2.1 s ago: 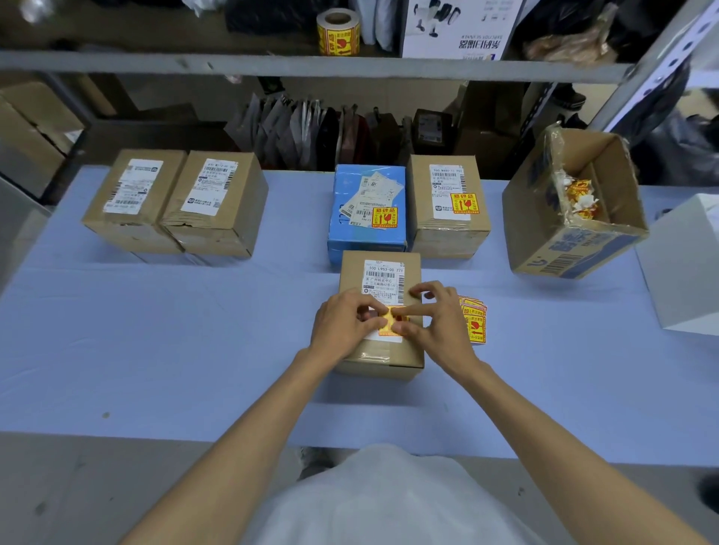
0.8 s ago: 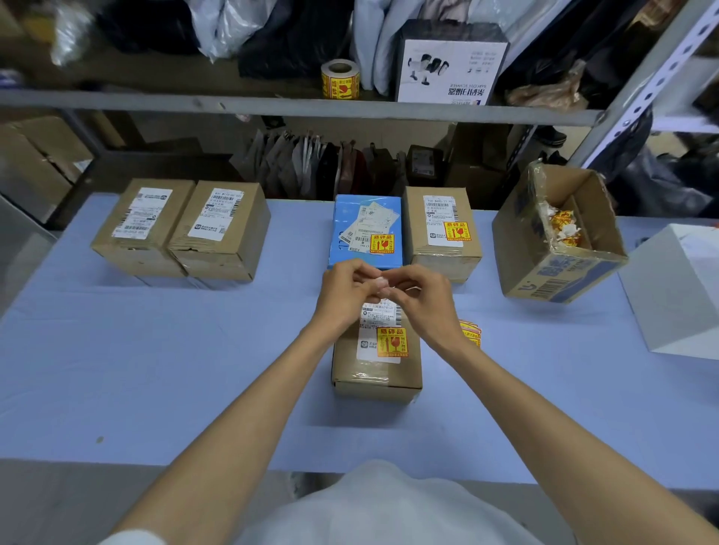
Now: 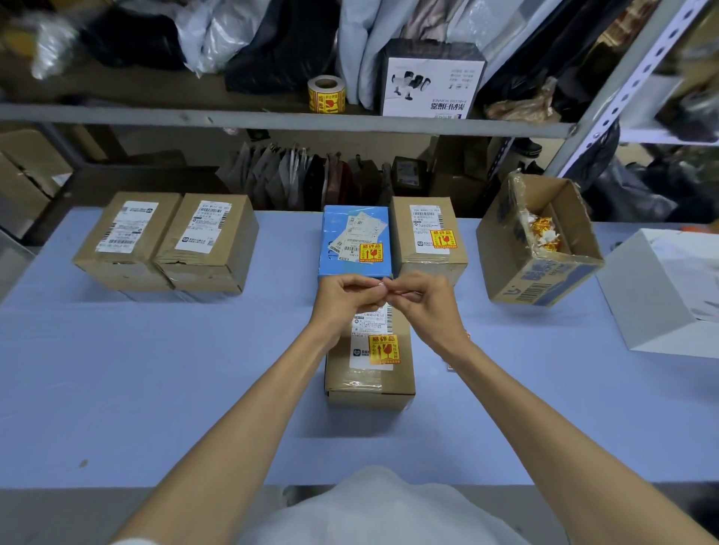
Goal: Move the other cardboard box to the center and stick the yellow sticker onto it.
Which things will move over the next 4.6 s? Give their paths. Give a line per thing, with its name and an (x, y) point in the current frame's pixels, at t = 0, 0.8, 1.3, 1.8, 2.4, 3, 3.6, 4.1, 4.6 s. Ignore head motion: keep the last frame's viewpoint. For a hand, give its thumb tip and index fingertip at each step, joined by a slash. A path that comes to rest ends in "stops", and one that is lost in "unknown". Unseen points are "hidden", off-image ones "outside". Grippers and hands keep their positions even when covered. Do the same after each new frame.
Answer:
brown cardboard box with shipping label: (370, 349) (370, 349) (370, 349) (370, 349) (370, 349) (372, 340) (328, 343) (270, 315) (272, 256)
white sticker backing paper: (384, 287) (418, 269) (492, 263) hidden hidden hidden hidden hidden hidden
left hand: (384, 290)/(382, 284) (416, 268)/(419, 269) (493, 256)/(494, 256) (541, 226)/(538, 215) (535, 206)/(529, 201) (375, 319)/(354, 292) (314, 353)/(290, 328) (248, 342)/(230, 307) (253, 270)/(244, 246)
right hand: (385, 292)/(383, 278) (419, 272)/(413, 269) (499, 255)/(490, 258) (577, 222)/(580, 217) (561, 199)/(552, 199) (392, 329)/(403, 311) (336, 365)/(361, 317) (264, 343)/(293, 304) (280, 260)/(286, 245)

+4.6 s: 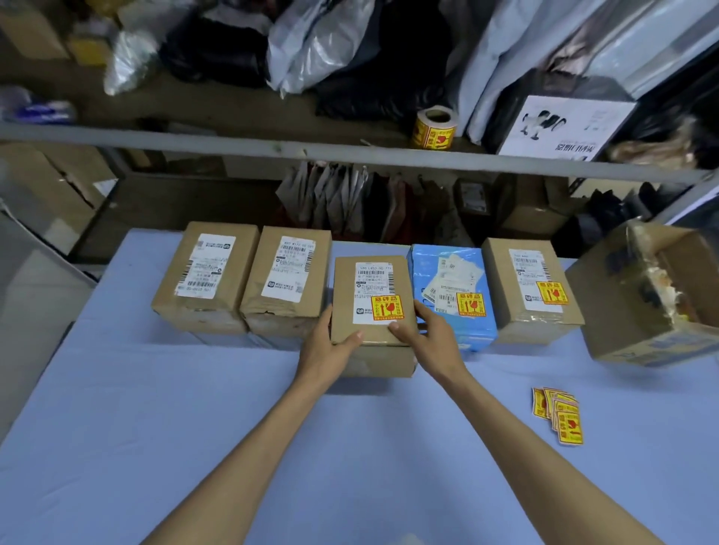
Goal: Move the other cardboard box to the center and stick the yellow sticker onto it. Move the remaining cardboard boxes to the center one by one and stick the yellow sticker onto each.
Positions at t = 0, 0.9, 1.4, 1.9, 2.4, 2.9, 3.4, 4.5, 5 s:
brown cardboard box with shipping label: (373, 310) (373, 283) stops
brown cardboard box with shipping label: (288, 280) (292, 280) (290, 318) (296, 405) (470, 417) (515, 411) (497, 411) (502, 415) (509, 427)
yellow fragile sticker: hidden hidden hidden hidden hidden hidden hidden (594, 416) (536, 368)
left hand: (362, 332)/(347, 301) (277, 283)/(254, 267) (259, 312)/(243, 312) (264, 431)/(255, 381) (466, 441)/(435, 378) (501, 430)/(470, 377) (496, 418)/(460, 376) (489, 419)/(461, 370) (533, 363)/(534, 357)
right hand: (393, 322)/(398, 304) (329, 292)/(339, 273) (282, 328)/(323, 301) (289, 437)/(333, 380) (491, 450)/(505, 403) (548, 439)/(550, 395) (523, 423)/(539, 387) (611, 414)/(600, 416) (538, 386)/(533, 360)

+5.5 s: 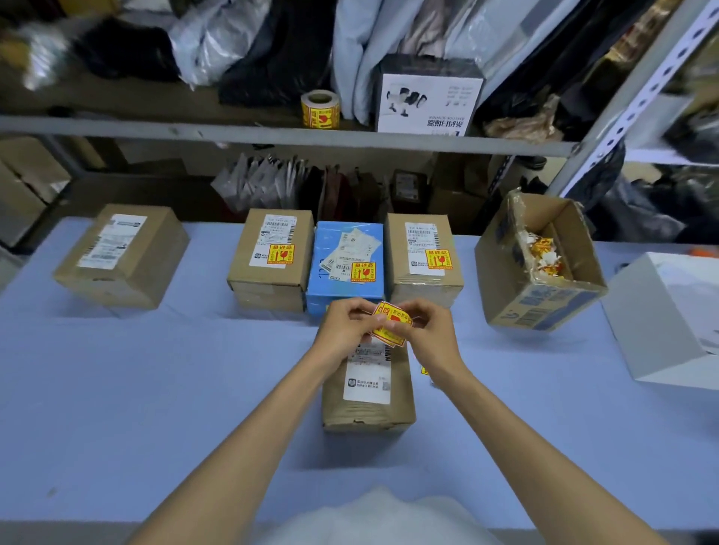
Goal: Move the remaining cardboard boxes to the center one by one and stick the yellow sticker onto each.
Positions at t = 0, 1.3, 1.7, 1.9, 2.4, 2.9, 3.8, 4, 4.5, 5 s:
yellow fragile sticker: (390, 324) (388, 326) (381, 319) (378, 318) (373, 317) (361, 310) (365, 315) (366, 314) stops
left hand: (385, 314)/(382, 311) (378, 315)/(376, 311) (365, 308)/(365, 308) (359, 309)/(359, 311) (354, 315)/(356, 318) (356, 310)/(360, 312) (362, 309)/(362, 310) (364, 307)/(365, 309) stops
right hand: (384, 321)/(390, 312) (389, 314)/(395, 316) (385, 304)/(391, 306) (381, 300)/(386, 304) (379, 299)/(389, 290) (362, 309)/(363, 307) (363, 306)/(365, 309) (365, 305)/(367, 308) (372, 302)/(369, 305) (370, 300)/(368, 304)

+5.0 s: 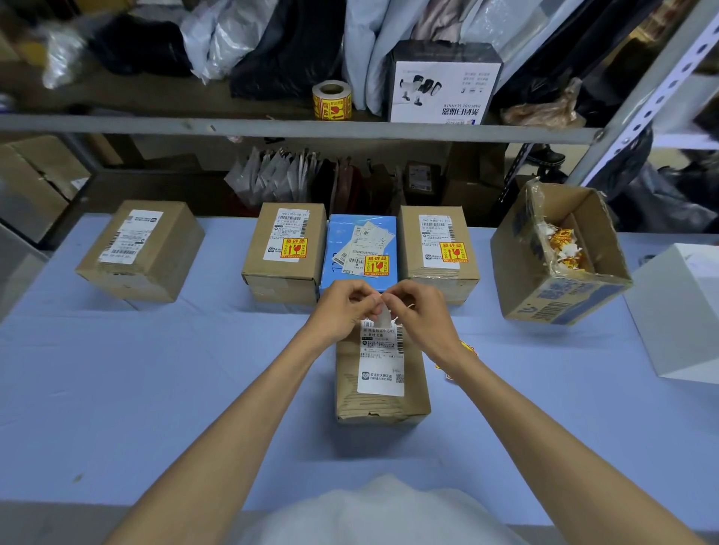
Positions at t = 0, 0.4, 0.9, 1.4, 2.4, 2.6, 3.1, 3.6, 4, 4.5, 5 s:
yellow fragile sticker: (382, 303) (383, 304) (382, 302) (381, 305) (388, 281) (389, 294) (389, 295) (388, 298) (389, 293) stops
white sticker backing paper: hidden hidden hidden hidden (381, 300) (375, 295) (376, 296) (377, 298) (363, 289) (353, 283) (357, 295)
left hand: (380, 296)/(382, 301) (382, 295)/(384, 301) (380, 296)/(380, 301) (382, 293)/(382, 299) (389, 282)/(393, 286) (371, 282)/(377, 291) (372, 278)/(379, 285) (377, 285)/(380, 289) (353, 276)/(350, 280) (345, 267)/(356, 273) (351, 272)/(356, 283)
right hand: (384, 294)/(382, 298) (385, 294)/(383, 299) (388, 292)/(381, 300) (384, 293)/(381, 299) (391, 283)/(387, 291) (402, 288)/(395, 293) (403, 288)/(396, 293) (400, 288)/(394, 293) (407, 288)/(401, 291) stops

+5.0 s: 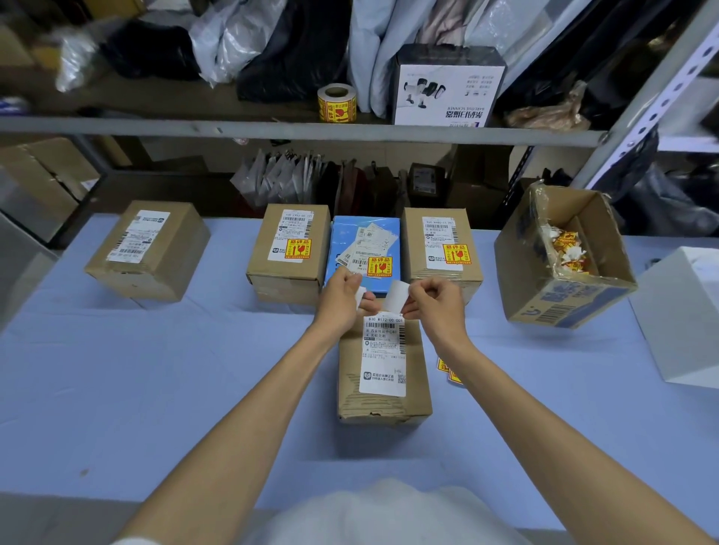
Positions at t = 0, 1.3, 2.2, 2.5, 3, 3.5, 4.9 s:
yellow fragile sticker: (395, 297) (406, 314) (388, 319) (392, 335) (403, 344) (408, 362) (406, 372)
left hand: (354, 273)/(359, 284) (400, 304)/(396, 302) (382, 317)/(373, 320) (387, 334)/(376, 337) (388, 340)/(377, 341) (391, 357)/(384, 355) (392, 365)/(368, 356)
right hand: (415, 290)/(408, 294) (410, 297)/(408, 307) (406, 315)/(402, 318) (410, 329)/(407, 335) (421, 341)/(417, 348) (423, 354)/(421, 354) (421, 371)/(426, 368)

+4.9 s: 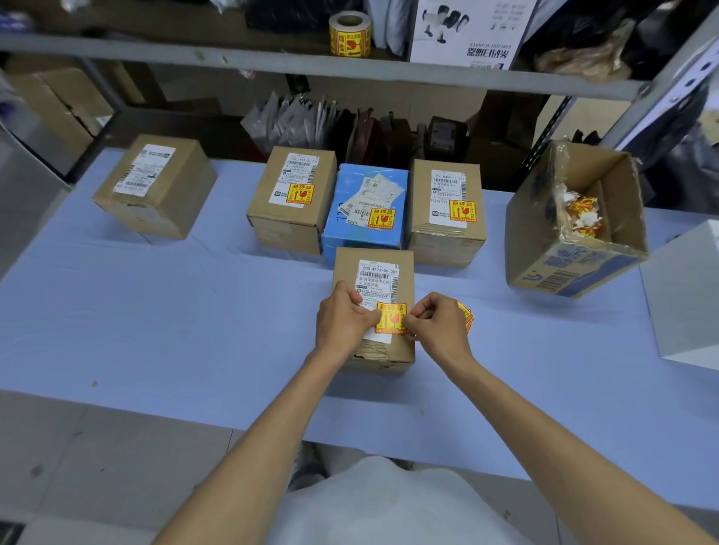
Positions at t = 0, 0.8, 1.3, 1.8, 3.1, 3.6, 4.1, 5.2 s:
white sticker backing paper: hidden hidden hidden hidden (433, 213) (455, 202) (507, 213) hidden
left hand: (381, 312)/(358, 301) (381, 323)/(377, 307) (386, 320)/(380, 311) (361, 285)/(364, 264) (432, 202)/(432, 200) (456, 203)/(456, 198) (511, 213)/(510, 209) (609, 178)/(598, 169)
right hand: (409, 321)/(413, 318) (405, 315)/(398, 305) (398, 314)/(403, 308) (383, 284)/(387, 277) (432, 209)/(429, 198) (461, 199)/(459, 202) (509, 213)/(506, 214) (650, 170)/(631, 166)

